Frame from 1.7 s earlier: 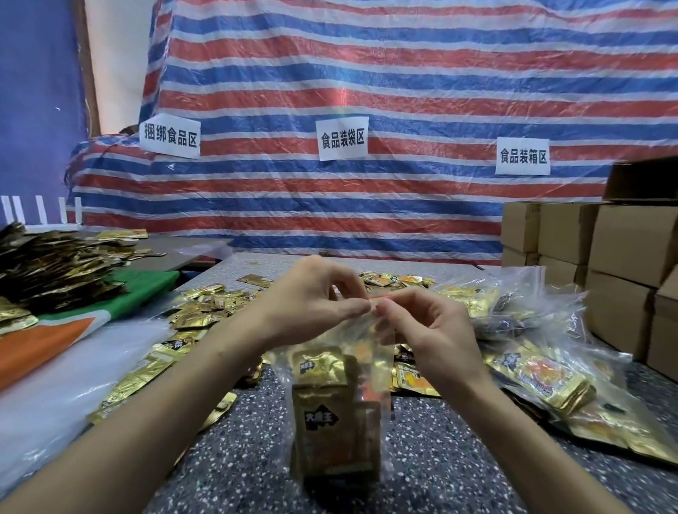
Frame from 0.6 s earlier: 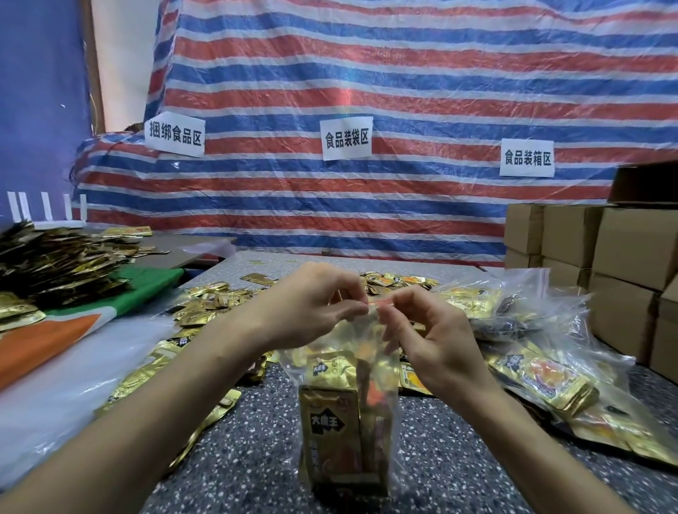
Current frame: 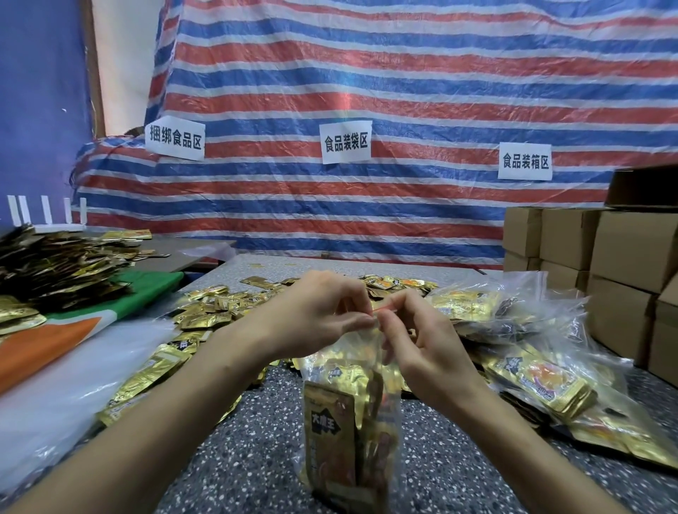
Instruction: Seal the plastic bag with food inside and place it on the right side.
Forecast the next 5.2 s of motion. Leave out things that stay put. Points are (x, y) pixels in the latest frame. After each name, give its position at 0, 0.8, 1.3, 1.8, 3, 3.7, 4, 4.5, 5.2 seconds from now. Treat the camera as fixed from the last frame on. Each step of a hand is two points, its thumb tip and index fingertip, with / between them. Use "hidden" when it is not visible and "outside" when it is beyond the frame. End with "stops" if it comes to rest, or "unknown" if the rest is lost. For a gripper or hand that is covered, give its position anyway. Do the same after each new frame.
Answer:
clear zip bag filled with gold snack packets: (350, 415) (347, 414) (350, 418) (349, 420) (349, 420) (337, 408) (347, 417) (359, 417) (364, 415)
left hand: (377, 319)/(373, 320) (364, 312)/(368, 315) (365, 319)/(364, 318) (357, 320)/(358, 321) (357, 321)/(362, 320) (359, 310)/(356, 312) (371, 311)/(372, 314) (374, 309)/(373, 311) (347, 320)/(351, 323)
right hand: (377, 313)/(375, 320) (365, 313)/(369, 319) (364, 319)/(364, 320) (363, 319)/(362, 320) (364, 323)/(364, 322) (380, 310)/(376, 313) (379, 310)/(377, 316) (385, 301)/(385, 308) (375, 307)/(377, 311)

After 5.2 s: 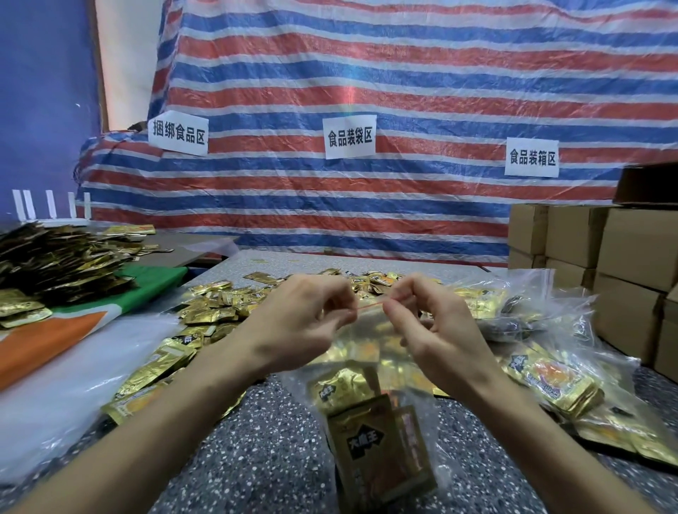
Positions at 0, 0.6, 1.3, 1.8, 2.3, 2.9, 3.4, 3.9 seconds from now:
clear zip bag filled with gold snack packets: (371, 411) (374, 417) (365, 421) (386, 418) (381, 421) (377, 428) (372, 420) (363, 417)
left hand: (353, 316)/(357, 319) (356, 322)/(355, 328) (347, 320)/(348, 323) (333, 320)/(330, 319) (334, 318)/(333, 324) (345, 324)/(342, 331) (329, 311)/(326, 337) (313, 313)/(315, 339)
right hand: (382, 303)/(384, 307) (374, 318)/(380, 321) (351, 325)/(364, 316) (383, 322)/(382, 327) (359, 327)/(361, 318) (346, 327)/(348, 327) (350, 321)/(356, 326) (386, 326)/(383, 331)

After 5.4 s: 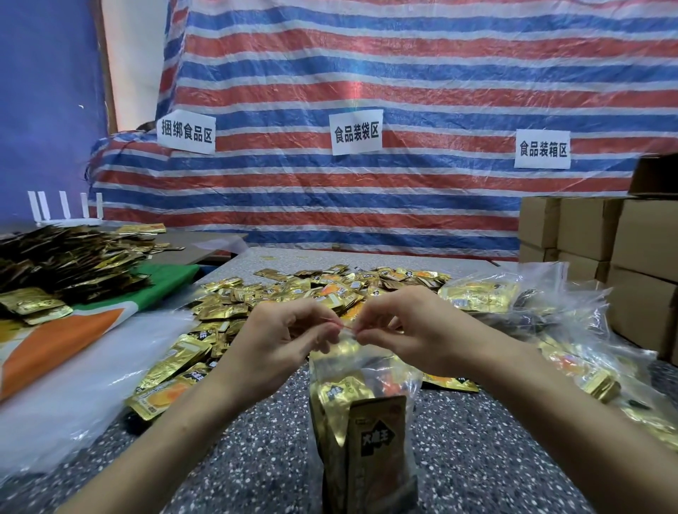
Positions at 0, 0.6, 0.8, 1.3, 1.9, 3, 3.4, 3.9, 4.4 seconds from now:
clear zip bag filled with gold snack packets: (363, 424) (367, 427) (370, 429) (368, 431) (370, 431) (380, 430) (375, 430) (384, 418) (388, 413)
left hand: (334, 333)/(342, 328) (335, 333)/(339, 331) (343, 341)/(346, 334) (345, 338)/(347, 338) (344, 341)/(348, 339) (328, 322)/(327, 328) (340, 321)/(339, 331) (348, 305)/(351, 314) (336, 306)/(345, 313)
right hand: (354, 335)/(352, 337) (350, 338)/(347, 339) (351, 332)/(347, 337) (349, 340)/(347, 341) (351, 340)/(349, 341) (347, 340)/(351, 339) (341, 332)/(347, 333) (350, 311)/(354, 317) (395, 322)/(401, 332)

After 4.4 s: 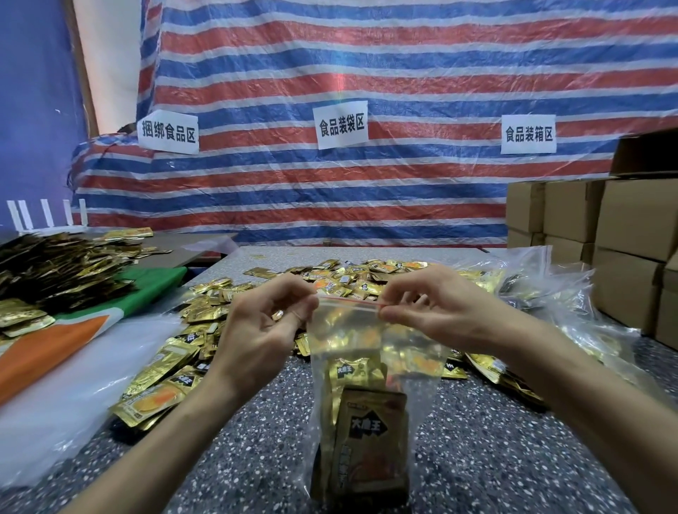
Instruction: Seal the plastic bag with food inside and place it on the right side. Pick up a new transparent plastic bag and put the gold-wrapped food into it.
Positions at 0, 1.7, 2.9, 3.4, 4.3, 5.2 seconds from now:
clear zip bag filled with gold snack packets: (369, 405) (383, 349) hidden hidden hidden hidden
transparent plastic zip bag: hidden hidden (76, 387) (99, 376) (347, 351) (348, 314)
left hand: (315, 301)/(322, 307) (322, 264)/(333, 263) (133, 368)/(129, 367) (123, 357)/(125, 380) (326, 394)/(342, 389) (333, 283)/(338, 291)
right hand: (374, 314)/(380, 323) (365, 398)/(360, 368) (350, 356)/(348, 338) (351, 355)/(349, 342) (384, 324)/(373, 336) (365, 281)/(371, 290)

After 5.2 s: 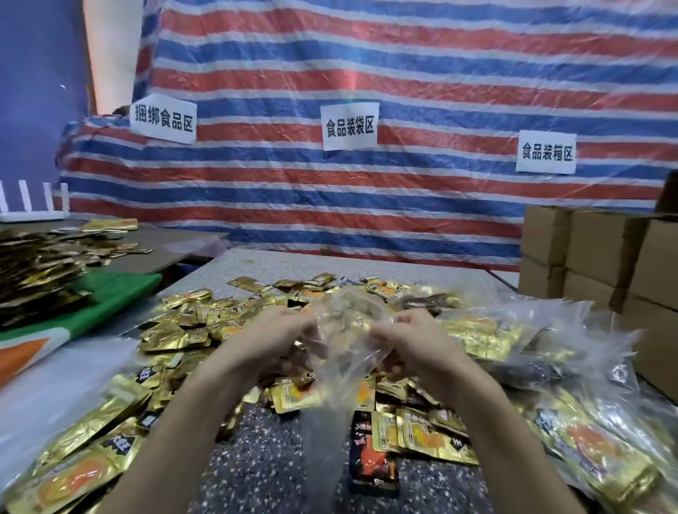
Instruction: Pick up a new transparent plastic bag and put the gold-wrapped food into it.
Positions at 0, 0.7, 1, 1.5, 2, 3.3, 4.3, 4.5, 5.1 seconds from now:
transparent plastic zip bag: (334, 392) (305, 389) (294, 385) (304, 392) (301, 396) (336, 384) (322, 376) stops
bunch of black and gold snack packets: hidden hidden hidden hidden (320, 410) (364, 290) (318, 407) (320, 405) (321, 413)
bunch of gold and orange snack packets: hidden hidden hidden hidden hidden hidden hidden (348, 408) (397, 281)
left hand: (319, 339)/(324, 354) (299, 322)/(306, 325) (300, 326)/(308, 325) (303, 324)/(312, 326) (296, 326)/(306, 329) (311, 306)/(318, 296) (299, 289)/(310, 285) stops
right hand: (361, 342)/(367, 358) (296, 410)/(297, 387) (293, 395)/(298, 386) (302, 385)/(303, 387) (283, 399)/(290, 381) (323, 300)/(345, 301) (313, 396)/(324, 373) (321, 394)/(326, 373) (397, 272)/(386, 293)

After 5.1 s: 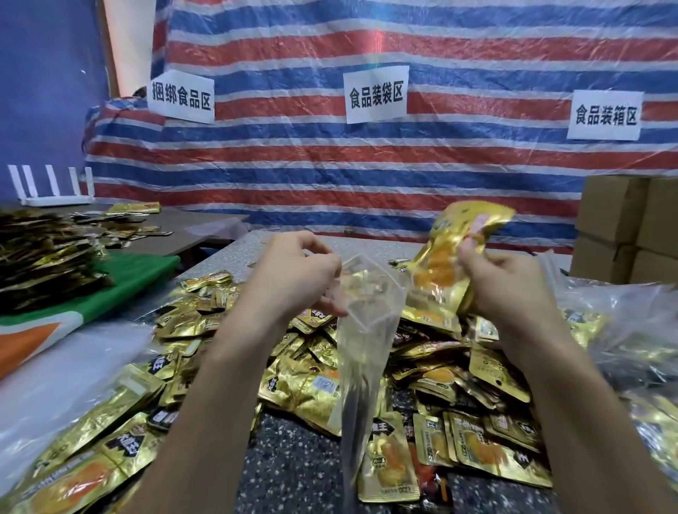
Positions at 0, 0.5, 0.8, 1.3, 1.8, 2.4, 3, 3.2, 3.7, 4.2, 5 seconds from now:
transparent plastic zip bag: (363, 376) (393, 387) (391, 390) (390, 388) (394, 389) (393, 368) (388, 373) (365, 376) (352, 381) (374, 383) (399, 392)
bunch of black and gold snack packets: (358, 424) (393, 421) (391, 419) (384, 424) (386, 430) (388, 407) (380, 425) (355, 424) hidden hidden hidden
bunch of gold and orange snack packets: (450, 260) (449, 262) (448, 264) (443, 271) (402, 301) (390, 322) (388, 383) (370, 410) (351, 420) (377, 423) (426, 432)
left hand: (328, 269)/(338, 266) (349, 276)/(357, 272) (348, 280)/(359, 278) (350, 287)/(367, 276) (348, 284)/(374, 281) (336, 262)/(379, 252) (358, 293)/(375, 282) (349, 289)/(374, 290) (323, 280)/(348, 293) (337, 255)/(334, 296) (337, 307)/(336, 307)
right hand: (452, 248)/(436, 275) (429, 241)/(424, 273) (430, 252)/(433, 274) (430, 256)/(422, 281) (397, 331)/(403, 290) (420, 298)/(417, 284) (417, 299)/(398, 298) (387, 289)/(366, 295) (344, 341)/(366, 356) (392, 327)/(386, 331) (479, 326)/(465, 317)

